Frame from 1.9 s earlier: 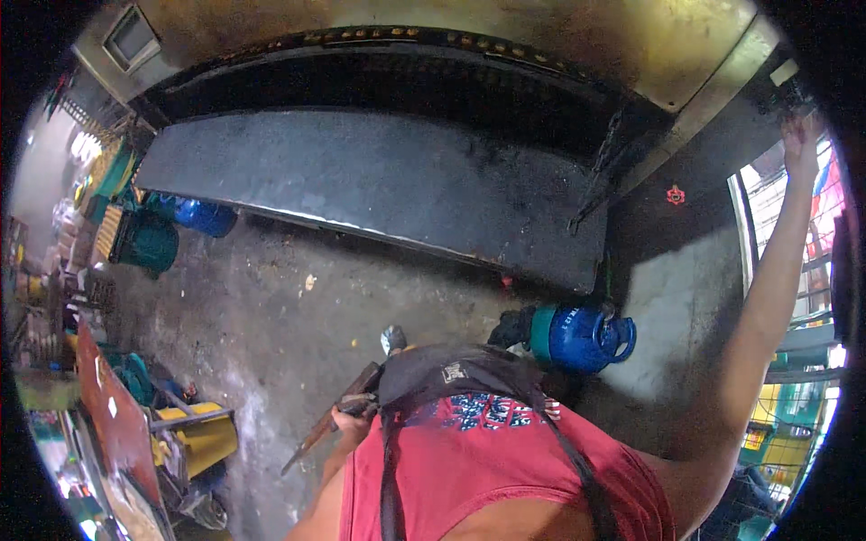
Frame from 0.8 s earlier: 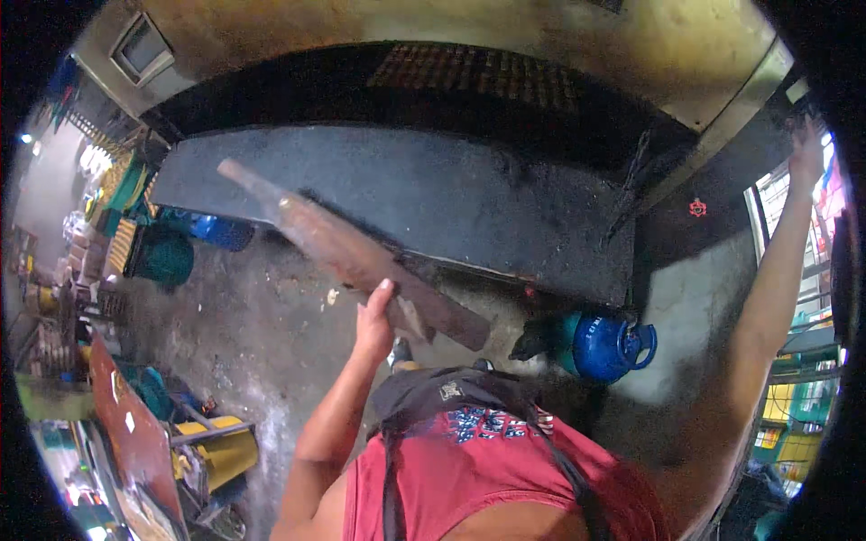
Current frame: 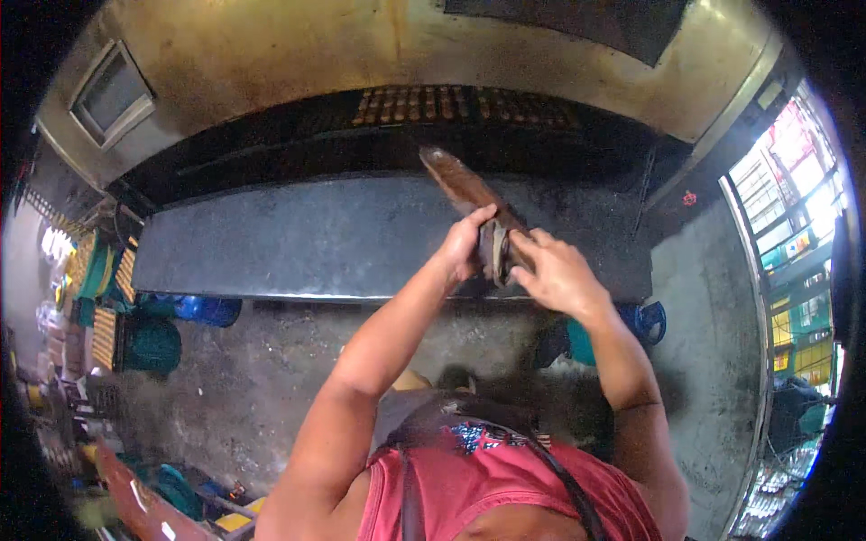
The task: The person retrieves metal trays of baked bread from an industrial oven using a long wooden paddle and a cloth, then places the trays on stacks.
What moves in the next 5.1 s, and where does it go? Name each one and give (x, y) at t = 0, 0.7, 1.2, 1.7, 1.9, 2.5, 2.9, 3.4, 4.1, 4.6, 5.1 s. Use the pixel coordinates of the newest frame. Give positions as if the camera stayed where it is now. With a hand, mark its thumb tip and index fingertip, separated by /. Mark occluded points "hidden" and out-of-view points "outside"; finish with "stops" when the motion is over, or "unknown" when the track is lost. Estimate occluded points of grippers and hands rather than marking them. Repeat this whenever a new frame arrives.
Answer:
long wooden paddle: (474, 200) (414, 162) (393, 173) (407, 204) (409, 204) (404, 289) (390, 350) (359, 409) (465, 436) (398, 445) (491, 517)
dark grey cloth: (492, 254) (300, 357) (301, 357) (334, 261) (349, 175) (291, 252) (282, 343) (250, 416) (352, 526) (238, 400) (337, 468)
metal tray of baked bread: (413, 104) (413, 104) (407, 100) (404, 100) (404, 102) (366, 167) (339, 229) (267, 271) (277, 438) (218, 324) (238, 334)
left hand: (491, 206)/(509, 219) (261, 342)/(296, 331) (275, 347)/(298, 336) (305, 227)/(347, 233) (327, 148)/(358, 147) (287, 234)/(296, 231) (278, 331)/(283, 322) (237, 405)/(242, 392) (325, 524)/(325, 512) (226, 390)/(233, 387) (330, 448)/(333, 449)
right hand: (520, 272)/(518, 233) (413, 195)/(424, 171) (396, 226)/(409, 204) (422, 279)/(434, 254) (423, 289)/(434, 264) (408, 386)/(439, 354) (390, 415)/(417, 393) (360, 447)/(377, 418) (548, 471)/(548, 441) (432, 513)/(445, 492) outside

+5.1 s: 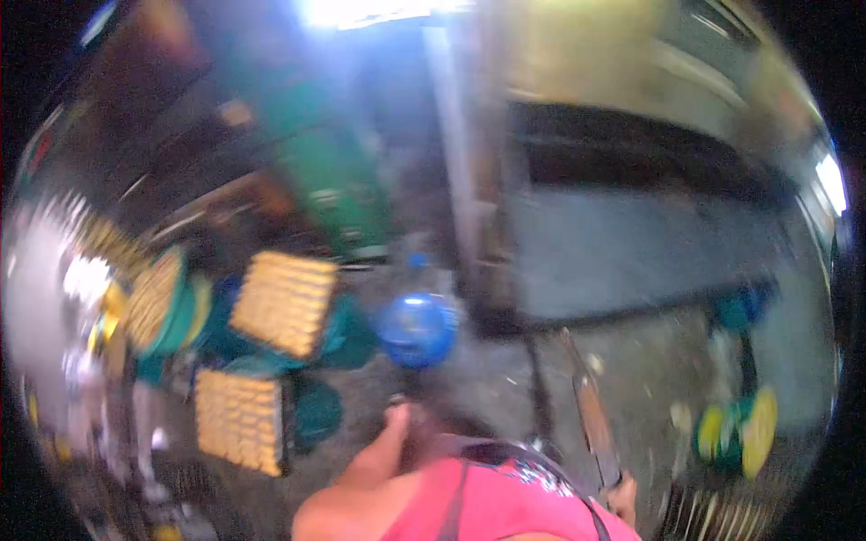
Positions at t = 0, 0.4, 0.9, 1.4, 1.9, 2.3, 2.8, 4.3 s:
long wooden paddle: (593, 417) (788, 349) (811, 215) (780, 256) (781, 259) (784, 253) (784, 253) (701, 195)
dark grey cloth: (417, 426) (514, 387) (622, 363) (757, 316) (795, 294) (798, 288) (798, 288) (632, 420)
left hand: (406, 401)/(410, 407) (525, 391)/(525, 390) (631, 366)/(623, 367) (764, 305)/(747, 310) (793, 278)/(788, 280) (795, 272)/(789, 273) (796, 273)/(791, 273) (621, 412)/(612, 410)
right hand: (601, 488)/(616, 475) (761, 423)/(780, 409) (818, 256)/(820, 246) (807, 307)/(807, 286) unknown

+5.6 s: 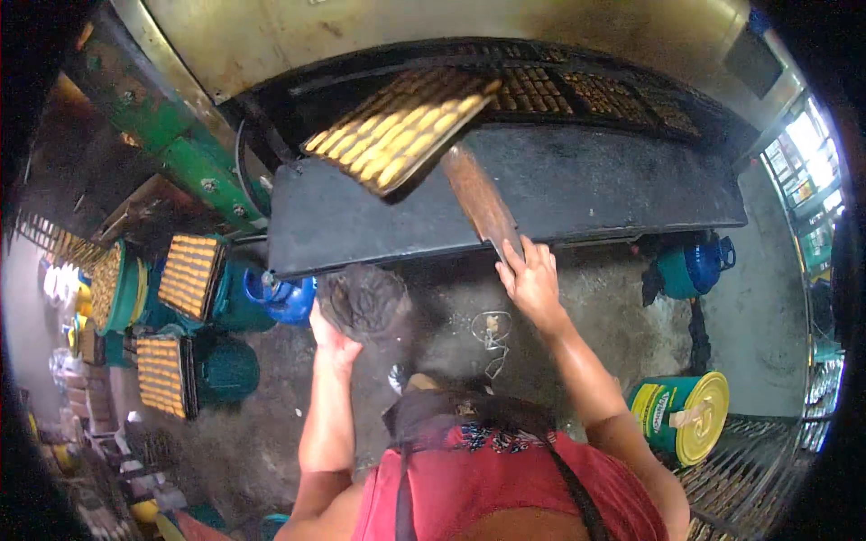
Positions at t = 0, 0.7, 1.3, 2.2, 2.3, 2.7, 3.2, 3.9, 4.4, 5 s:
long wooden paddle: (479, 200) (575, 293) (599, 316) (436, 332) (435, 337) (414, 332) (523, 351) (666, 237) (669, 169) (599, 136)
dark grey cloth: (363, 302) (412, 348) (463, 351) (271, 356) (261, 347) (266, 328) (421, 370) (637, 296) (608, 313) (584, 297)
metal tray of baked bread: (399, 128) (470, 203) (498, 209) (258, 285) (248, 282) (243, 275) (256, 271) stops
metal tray of baked bread: (525, 92) (525, 92) (525, 92) (525, 92) (525, 92) (525, 92) (525, 92) (525, 92) (525, 92) (620, 109)
left hand: (320, 279)/(352, 265) (390, 318)/(405, 327) (459, 346)/(441, 337) (261, 350)/(258, 347) (251, 340)/(251, 338) (254, 320)/(249, 331) (421, 351)/(418, 346) (627, 269)/(643, 278) (597, 301)/(598, 297) (566, 286)/(581, 279)
right hand: (501, 267)/(507, 242) (607, 359)/(619, 328) (616, 350)/(620, 323) (494, 369)/(493, 341) (490, 368)/(489, 337) (463, 361)/(467, 332) (567, 395)/(573, 370) (684, 297)/(692, 274) (694, 194)/(685, 180) (605, 154)/(605, 147)

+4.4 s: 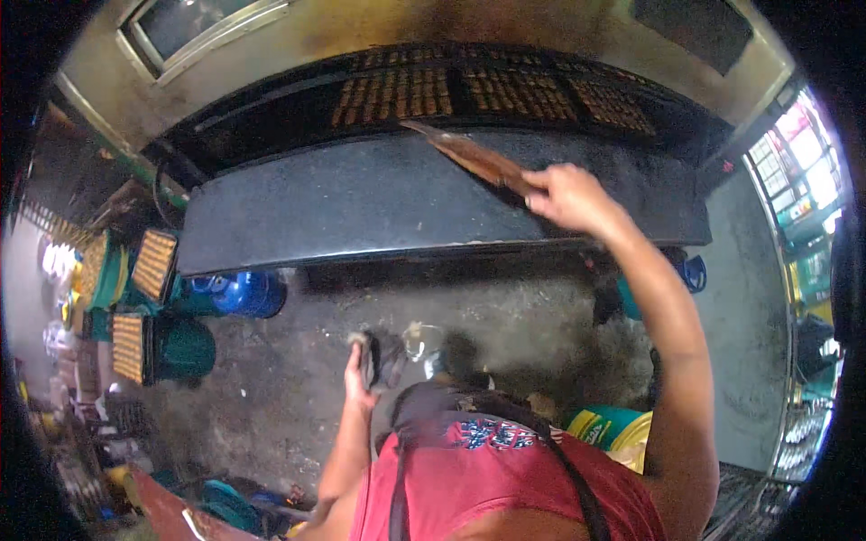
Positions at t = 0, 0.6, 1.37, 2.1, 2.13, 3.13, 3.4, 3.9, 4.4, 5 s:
long wooden paddle: (480, 161) (408, 126) (464, 303) (525, 321) (524, 316) (536, 325) (540, 328) (658, 439) (734, 433) (782, 451)
dark grey cloth: (380, 360) (338, 335) (352, 306) (388, 379) (392, 376) (440, 396) (447, 391) (613, 421) (731, 424) (768, 477)
metal tray of baked bread: (392, 97) (393, 92) (418, 195) (436, 223) (440, 221) (683, 267) (717, 280) (791, 458) stops
left hand: (354, 343)/(377, 337) (314, 319)/(343, 312) (342, 284)/(367, 274) (379, 370)/(375, 359) (388, 363)/(382, 352) (437, 382)/(415, 374) (441, 374)/(427, 363) (618, 403)/(617, 406) (734, 421)/(731, 422) (774, 474)/(766, 475)
right hand: (533, 201)/(529, 176) (412, 149)/(421, 139) (485, 366)/(500, 333) (542, 340)/(547, 313) (542, 331)/(545, 303) (568, 359)/(561, 328) (583, 368)/(580, 341) (669, 499)/(678, 479) (717, 488)/(723, 483) (761, 509)/(767, 499)

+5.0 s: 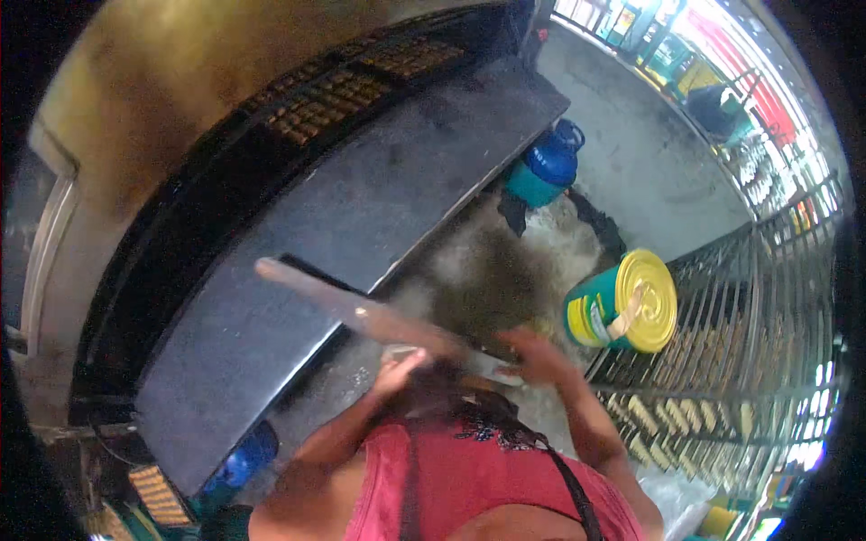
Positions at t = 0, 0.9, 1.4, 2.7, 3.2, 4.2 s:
long wooden paddle: (386, 322) (420, 303) (527, 391) (559, 333) (545, 345) (182, 306)
dark grey cloth: (419, 368) (468, 291) hidden (570, 296) (559, 302) (403, 429)
left hand: (422, 352)/(424, 355) (445, 279)/(448, 283) (533, 348)/(539, 349) (560, 295)/(564, 305) (549, 312)/(543, 322) (372, 450)/(363, 436)
right hand: (500, 375)/(498, 337) outside outside outside outside (285, 271)/(237, 256)

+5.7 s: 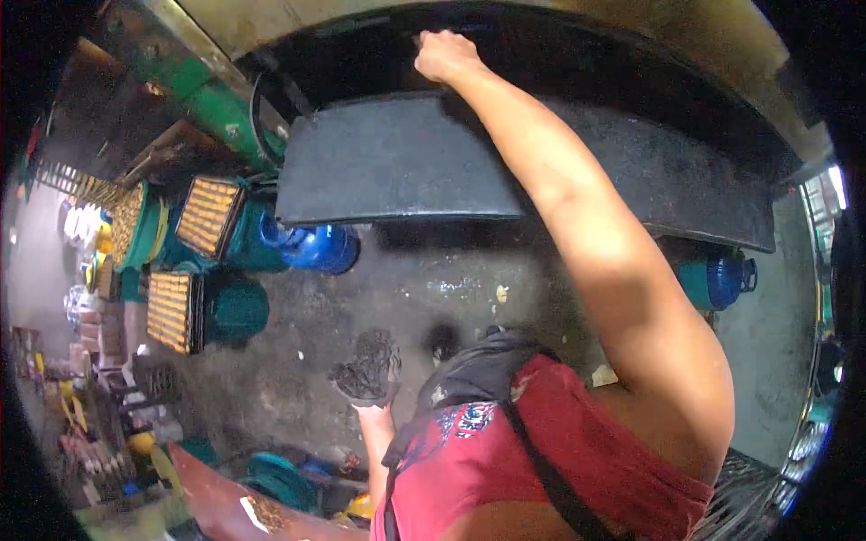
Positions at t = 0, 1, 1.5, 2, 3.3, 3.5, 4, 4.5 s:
long wooden paddle: (422, 47) (439, 59) (448, 59) (556, 204) (618, 241) (644, 311) (688, 420) (701, 501)
dark grey cloth: (367, 371) (353, 89) (364, 47) (396, 224) (475, 277) (500, 283) (531, 366) (659, 438)
metal tray of baked bread: hidden hidden (433, 19) (444, 95) (384, 131) (383, 129) (372, 182) (372, 182)
left hand: (334, 361)/(364, 336) (309, 60)/(360, 61) (337, 36)/(343, 29) (367, 195)/(370, 186) (474, 262)/(449, 241) (483, 266)/(463, 246) (534, 348)/(540, 341) (670, 427)/(663, 432)
right hand: (426, 55)/(429, 45) (461, 126)/(466, 86) (474, 130)/(477, 88) (582, 267)/(591, 217) (676, 309)/(672, 273) (685, 371)/(684, 342) (674, 483)/(684, 461) (675, 532)/(684, 525)

